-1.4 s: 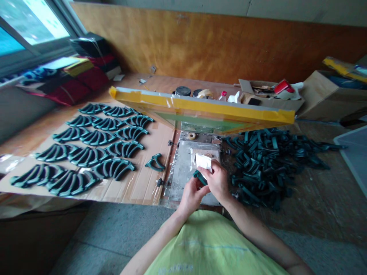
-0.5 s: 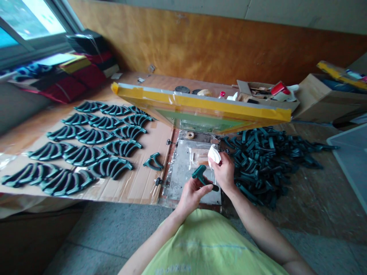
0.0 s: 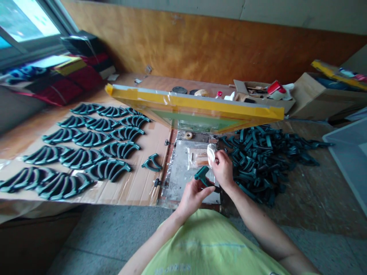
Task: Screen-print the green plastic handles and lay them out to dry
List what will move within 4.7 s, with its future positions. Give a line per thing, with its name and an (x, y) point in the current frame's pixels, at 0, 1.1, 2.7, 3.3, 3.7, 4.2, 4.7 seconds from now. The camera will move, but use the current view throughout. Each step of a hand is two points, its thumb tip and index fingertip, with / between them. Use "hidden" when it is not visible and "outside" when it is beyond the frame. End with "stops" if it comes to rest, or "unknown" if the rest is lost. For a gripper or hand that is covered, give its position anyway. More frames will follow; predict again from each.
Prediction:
yellow-edged screen printing frame: (192, 112) (192, 112) (192, 112) (192, 112) (189, 149) (187, 173) (187, 173)
white tissue: (212, 154) (225, 124) hidden hidden hidden hidden hidden
small wooden squeegee: hidden (199, 122) (199, 122) (199, 122) (199, 122) (200, 139) (203, 155)
green plastic handle: hidden hidden (256, 153) (197, 157) hidden hidden hidden
left hand: (213, 188)/(210, 185) (210, 178)/(206, 176) (195, 182)/(193, 180) (142, 123)/(147, 121) unknown
right hand: (214, 158)/(213, 162) (225, 126)/(226, 122) (253, 151)/(254, 151) (199, 160)/(196, 158) unknown

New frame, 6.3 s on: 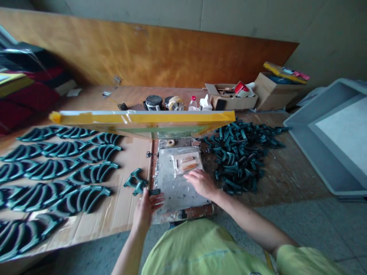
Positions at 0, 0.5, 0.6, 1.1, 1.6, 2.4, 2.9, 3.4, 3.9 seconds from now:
yellow-edged screen printing frame: (163, 124) (163, 124) (163, 124) (163, 124) (172, 167) (176, 180) (175, 181) (174, 145) (167, 122)
small wooden squeegee: (178, 131) (178, 131) (178, 131) (178, 131) (178, 131) (181, 165) (174, 158) (170, 133) (170, 133)
green plastic handle: (143, 189) (132, 185) (130, 184) (125, 187) stops
green plastic handle: hidden (221, 174) (220, 170) (182, 163) hidden hidden hidden (179, 164) (158, 184)
right hand: (191, 181)/(186, 179) (227, 173)/(223, 171) (227, 170)/(223, 168) (189, 166)/(181, 164) unknown

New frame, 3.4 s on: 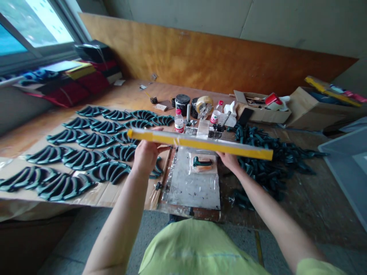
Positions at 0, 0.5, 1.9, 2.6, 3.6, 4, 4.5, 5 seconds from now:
yellow-edged screen printing frame: (198, 143) (194, 121) (193, 167) (189, 176) (198, 144) (208, 124) stops
small wooden squeegee: (203, 128) (203, 128) (203, 128) (202, 161) (205, 131) stops
green plastic handle: (201, 162) (176, 175) hidden (150, 176) stops
green plastic handle: hidden hidden hidden hidden (201, 162) (198, 161) (135, 193) (135, 189)
left hand: (148, 128)/(162, 133) (178, 177)/(183, 183) (151, 150)/(160, 153) (166, 175)/(165, 171) (152, 127)/(163, 134) (176, 153)/(182, 156) (140, 190)/(149, 194) unknown

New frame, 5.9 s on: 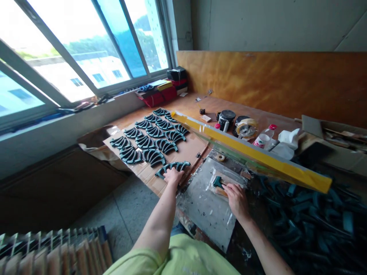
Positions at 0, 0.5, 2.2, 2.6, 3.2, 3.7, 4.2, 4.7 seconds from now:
yellow-edged screen printing frame: (238, 150) (238, 150) (238, 150) (205, 184) (203, 194) (204, 193) (203, 193) (223, 149)
small wooden squeegee: (236, 153) (236, 153) (236, 153) (236, 153) (231, 168) (223, 184) (224, 175) hidden
green plastic handle: (185, 165) (184, 150) (210, 131) stops
green plastic handle: (178, 166) (171, 146) hidden hidden hidden hidden hidden hidden
green plastic handle: (170, 167) (156, 141) hidden hidden hidden hidden hidden hidden
green plastic handle: (162, 172) (162, 152) hidden hidden hidden hidden hidden hidden
green plastic handle: (220, 183) (212, 178) (204, 171) hidden hidden hidden hidden (168, 169)
left hand: (183, 171)/(176, 171) (181, 157)/(175, 155) (193, 137)/(195, 138) (184, 147)/(192, 154) (188, 175)/(190, 170) (188, 176)/(191, 172) (187, 175)/(190, 171) (187, 130)/(198, 136)
right hand: (226, 190)/(221, 186) (226, 192)/(223, 186) (217, 189)/(216, 177) (250, 183)/(250, 177) (232, 172)/(234, 170) (227, 190)/(223, 191) (223, 180)/(219, 176) (245, 182)/(246, 180)

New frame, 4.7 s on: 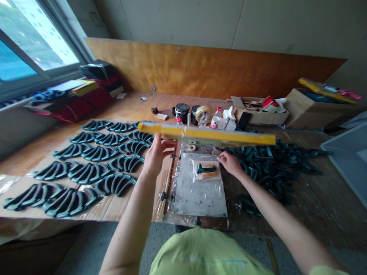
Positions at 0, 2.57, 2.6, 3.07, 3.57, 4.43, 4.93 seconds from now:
yellow-edged screen printing frame: (204, 137) (195, 183) (195, 183) (194, 184) (200, 156) (198, 130) (198, 130)
small wooden squeegee: hidden (207, 168) (208, 166) (206, 164) (204, 138) stops
green plastic handle: hidden hidden hidden hidden (205, 169) (146, 195) (151, 188)
green plastic handle: hidden hidden hidden hidden hidden (245, 195) (203, 169)
left hand: (157, 133)/(169, 136) (171, 183)/(168, 177) (172, 183)/(168, 177) (171, 183)/(168, 177) (153, 143)/(166, 145) (148, 192)/(152, 201) (157, 153)/(161, 157)
right hand: (219, 158)/(219, 156) (212, 169)/(208, 171) (213, 169)/(209, 172) (207, 166)/(202, 165) (221, 151)/(222, 150) (244, 195)/(243, 190) (207, 173)/(205, 170)

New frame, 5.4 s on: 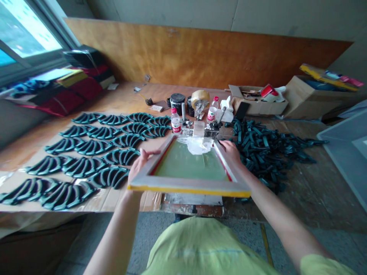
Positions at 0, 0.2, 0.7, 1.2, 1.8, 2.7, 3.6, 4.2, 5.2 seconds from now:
yellow-edged screen printing frame: (192, 162) (191, 174) (190, 174) (190, 175) (198, 118) (190, 119) (191, 172) (191, 174) (193, 166)
small wooden squeegee: (198, 130) (197, 138) (203, 158) (198, 146) hidden hidden (199, 133) (200, 161) (200, 132)
green plastic handle: hidden hidden hidden hidden (199, 160) hidden hidden (138, 185) hidden
left hand: (145, 150)/(159, 152) (165, 174)/(160, 167) (166, 175)/(164, 170) (165, 174)/(162, 168) (145, 121)/(159, 125) unknown

